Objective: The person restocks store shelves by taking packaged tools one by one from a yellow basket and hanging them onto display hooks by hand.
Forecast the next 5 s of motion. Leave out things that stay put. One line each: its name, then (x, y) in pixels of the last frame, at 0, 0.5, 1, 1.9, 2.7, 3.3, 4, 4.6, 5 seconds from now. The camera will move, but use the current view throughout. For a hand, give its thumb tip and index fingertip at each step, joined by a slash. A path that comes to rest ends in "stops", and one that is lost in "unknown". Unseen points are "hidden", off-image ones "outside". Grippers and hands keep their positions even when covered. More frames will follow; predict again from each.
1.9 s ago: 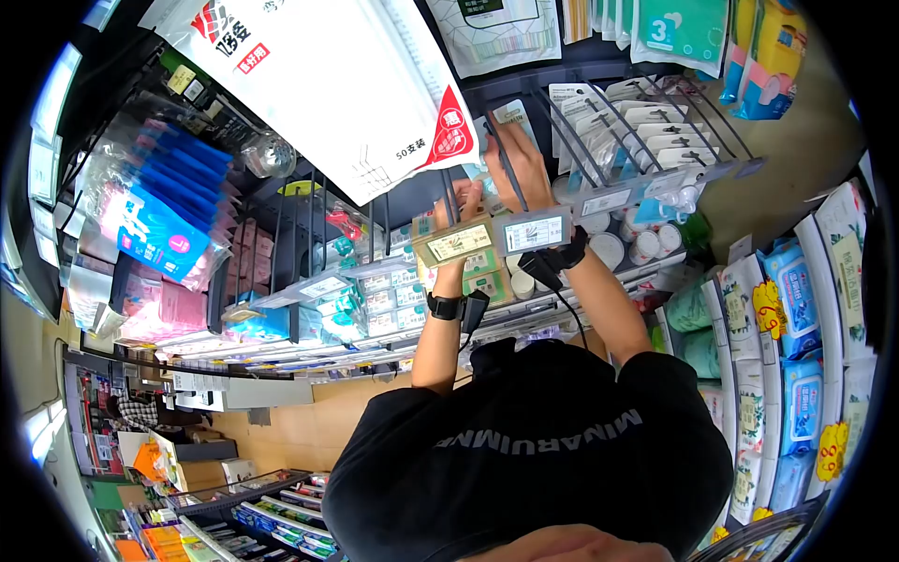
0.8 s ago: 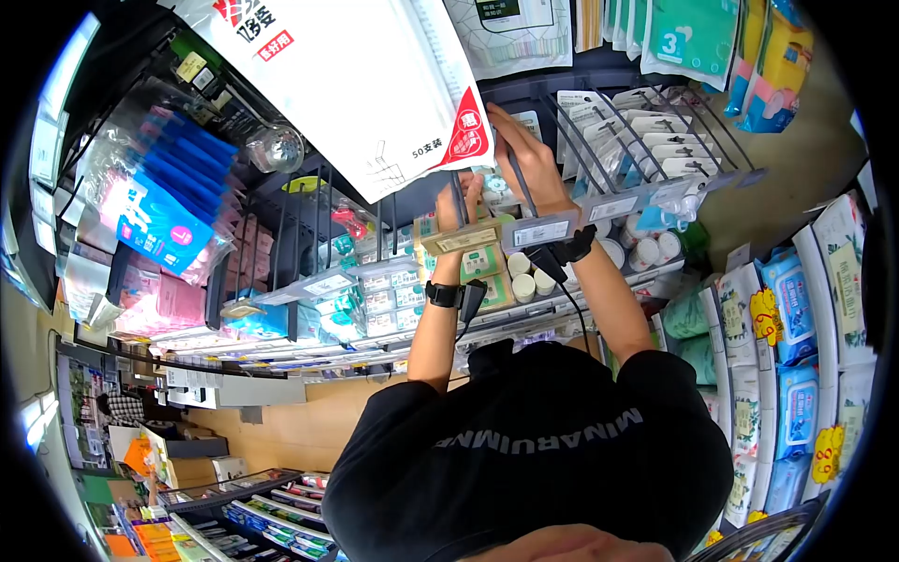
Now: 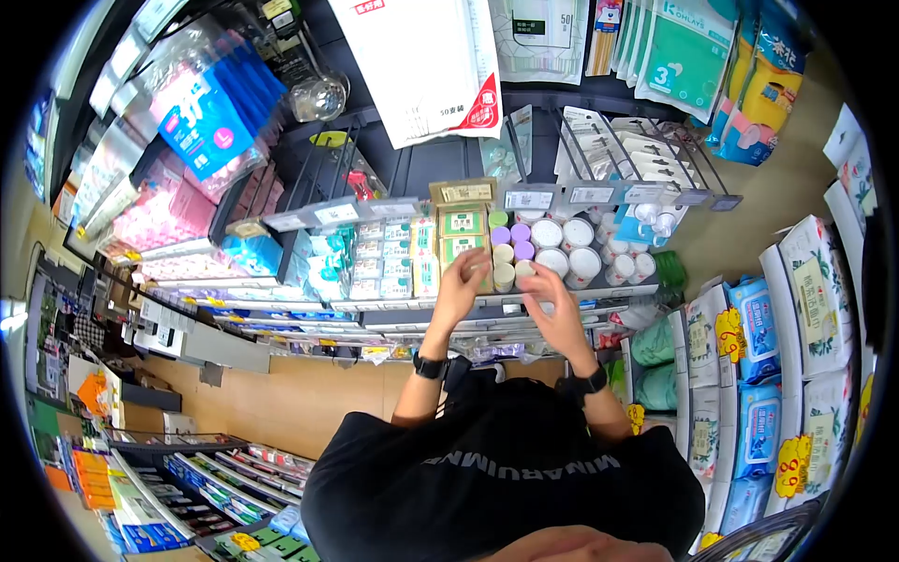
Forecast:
left hand: (486, 267)/(482, 251) (513, 438)/(516, 417) (518, 514)/(523, 493) outside outside outside outside unknown
right hand: (527, 296)/(535, 263) (579, 447)/(588, 413) (575, 533)/(589, 502) outside unknown

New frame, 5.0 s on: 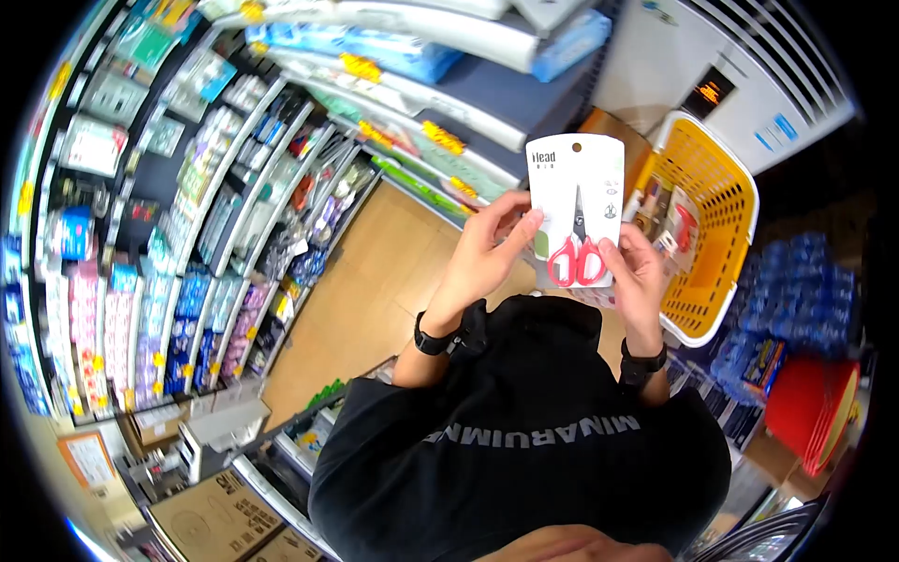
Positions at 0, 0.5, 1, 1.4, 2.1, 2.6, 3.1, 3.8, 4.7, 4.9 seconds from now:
red-handled scissors on white card: (576, 211) (288, 288) (228, 308) (199, 272) (187, 218) (173, 217) (148, 206) (144, 197) (141, 175) (149, 167)
left hand: (540, 219)/(542, 208) (279, 313)/(282, 303) (228, 336)/(229, 327) (203, 297)/(204, 292) (191, 237)/(192, 235) (178, 235)/(179, 233) (153, 219)/(155, 218) (150, 213)/(148, 211) (105, 239)/(103, 235) (82, 266)/(78, 263)
right hand: (603, 242)/(598, 229) (335, 297)/(329, 286) (263, 313)/(261, 303) (226, 270)/(225, 264) (209, 213)/(209, 209) (192, 211)/(192, 207) (163, 199)/(164, 196) (166, 192)/(166, 188) (160, 176)/(160, 171) (170, 168)/(169, 163)

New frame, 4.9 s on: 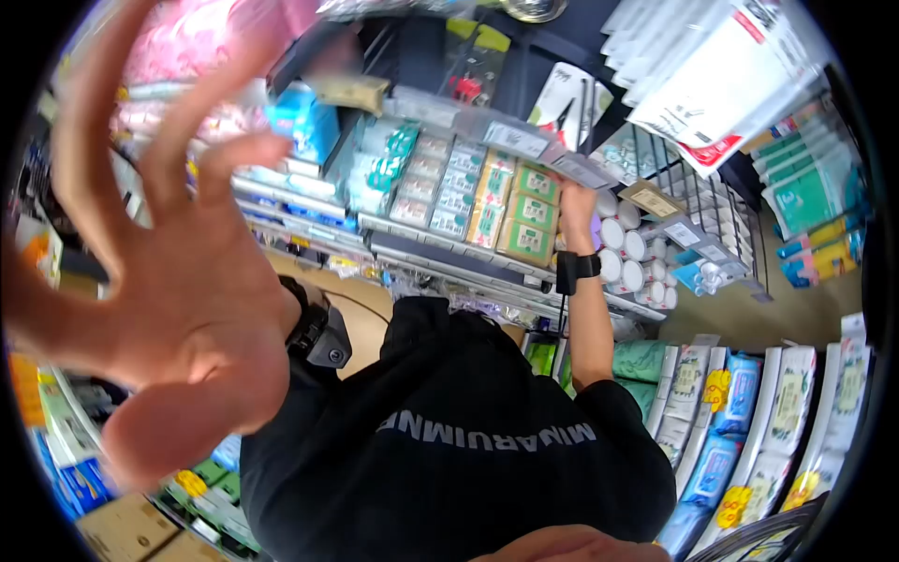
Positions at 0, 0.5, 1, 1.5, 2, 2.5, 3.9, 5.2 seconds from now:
left hand: (277, 366)/(247, 223) outside/(314, 546) outside (479, 486)/(490, 463) (490, 544)/(506, 527) outside outside outside
right hand: (564, 168)/(569, 157) (560, 261)/(574, 232) (554, 400)/(565, 364) (550, 499)/(557, 471) (536, 558)/(543, 538) outside outside outside

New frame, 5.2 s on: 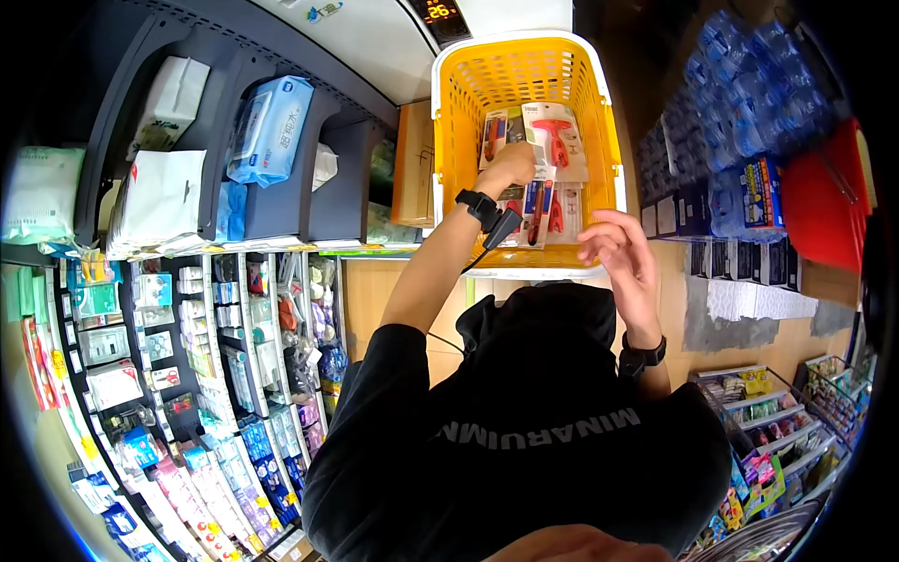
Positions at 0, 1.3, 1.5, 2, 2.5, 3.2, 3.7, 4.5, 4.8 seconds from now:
red utility knife on blue-white card: (538, 205) (328, 337) (302, 382) (279, 470) (260, 460) (210, 410) (202, 391) (176, 382) (169, 378)
left hand: (522, 168)/(528, 166) (324, 330)/(320, 321) (322, 387)/(319, 379) (295, 474)/(294, 469) (280, 467)/(277, 463) (222, 418)/(221, 416) (213, 398)/(213, 397) (182, 388)/(184, 386) (175, 386)/(176, 384)
right hand: (603, 251)/(597, 215) (383, 333)/(376, 324) (347, 375)/(340, 369) (308, 461)/(305, 458) (285, 455)/(282, 450) (227, 404)/(225, 401) (217, 385)/(216, 383) (186, 379)/(185, 377) (180, 376)/(178, 374)

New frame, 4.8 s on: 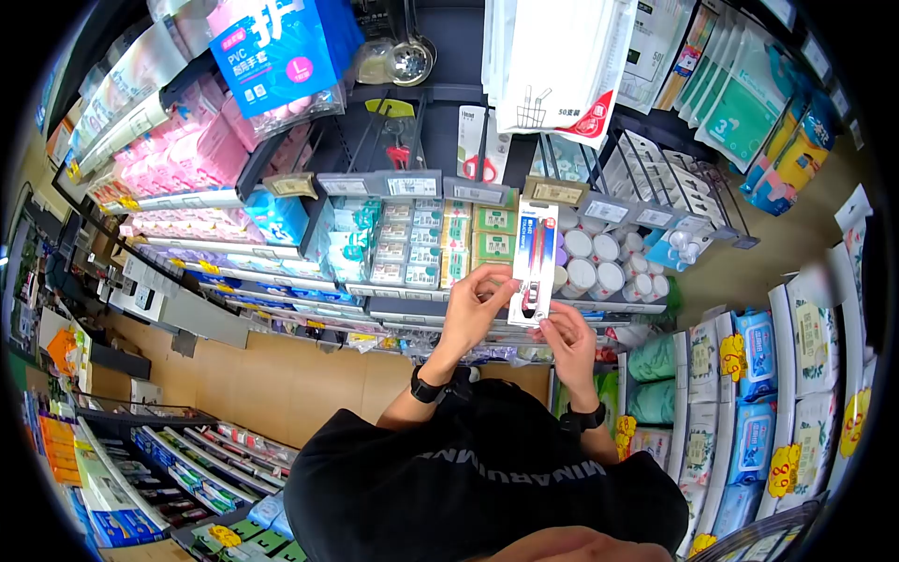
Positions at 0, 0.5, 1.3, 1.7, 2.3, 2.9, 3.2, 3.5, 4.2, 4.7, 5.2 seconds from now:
red utility knife on blue-white card: (534, 263) (540, 260) (533, 200) (528, 180) (525, 159) stops
left hand: (514, 286)/(513, 275) (516, 279)/(516, 267) (502, 244)/(492, 224) (489, 255)/(481, 238) (488, 325)/(485, 312) (498, 489)/(499, 477) (512, 535)/(515, 522) outside outside outside unknown
right hand: (543, 322)/(543, 304) (544, 309)/(545, 294) (538, 243)/(538, 234) (531, 217)/(529, 217) (529, 327)/(527, 314) (533, 512)/(530, 493) (539, 556)/(539, 539) outside outside outside unknown

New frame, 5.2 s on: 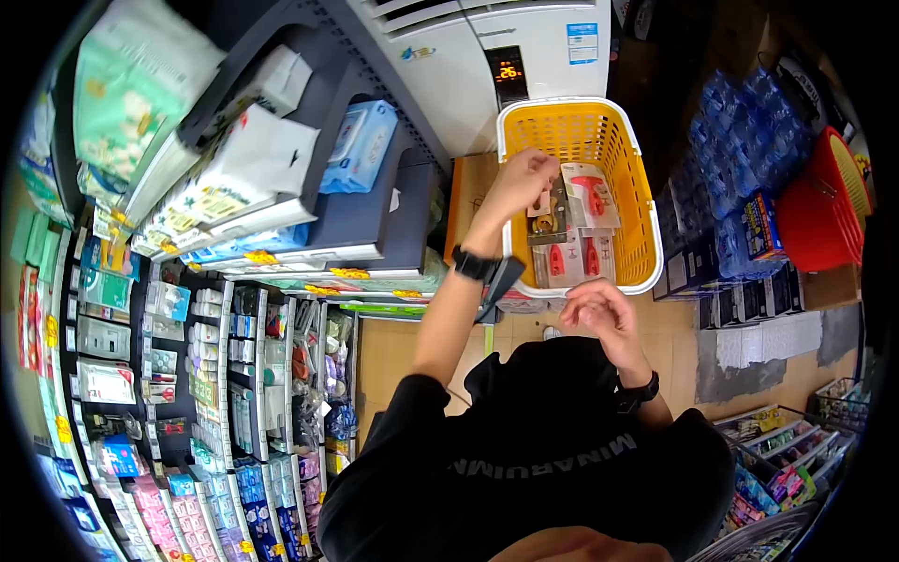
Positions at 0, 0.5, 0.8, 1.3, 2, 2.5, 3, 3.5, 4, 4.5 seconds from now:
red utility knife on blue-white card: (538, 201) (545, 196) (547, 194) (551, 192) (553, 157) (414, 281) (301, 429) (281, 458) (243, 433) (220, 402)
left hand: (555, 159)/(553, 164) (553, 175)/(547, 171) (549, 187)/(543, 181) (552, 184)/(546, 184) (556, 169)/(533, 147) (416, 306)/(395, 297) (294, 456)/(289, 446) (278, 482)/(274, 475) (240, 453)/(238, 449) (218, 417)/(216, 416)
right hand: (582, 310)/(572, 295) (633, 251)/(621, 238) (632, 233)/(621, 221) (628, 225)/(617, 215) (584, 224)/(578, 204) (453, 323)/(444, 316) (332, 443)/(326, 437) (309, 470)/(305, 465) (258, 436)/(256, 432) (230, 398)/(229, 397)

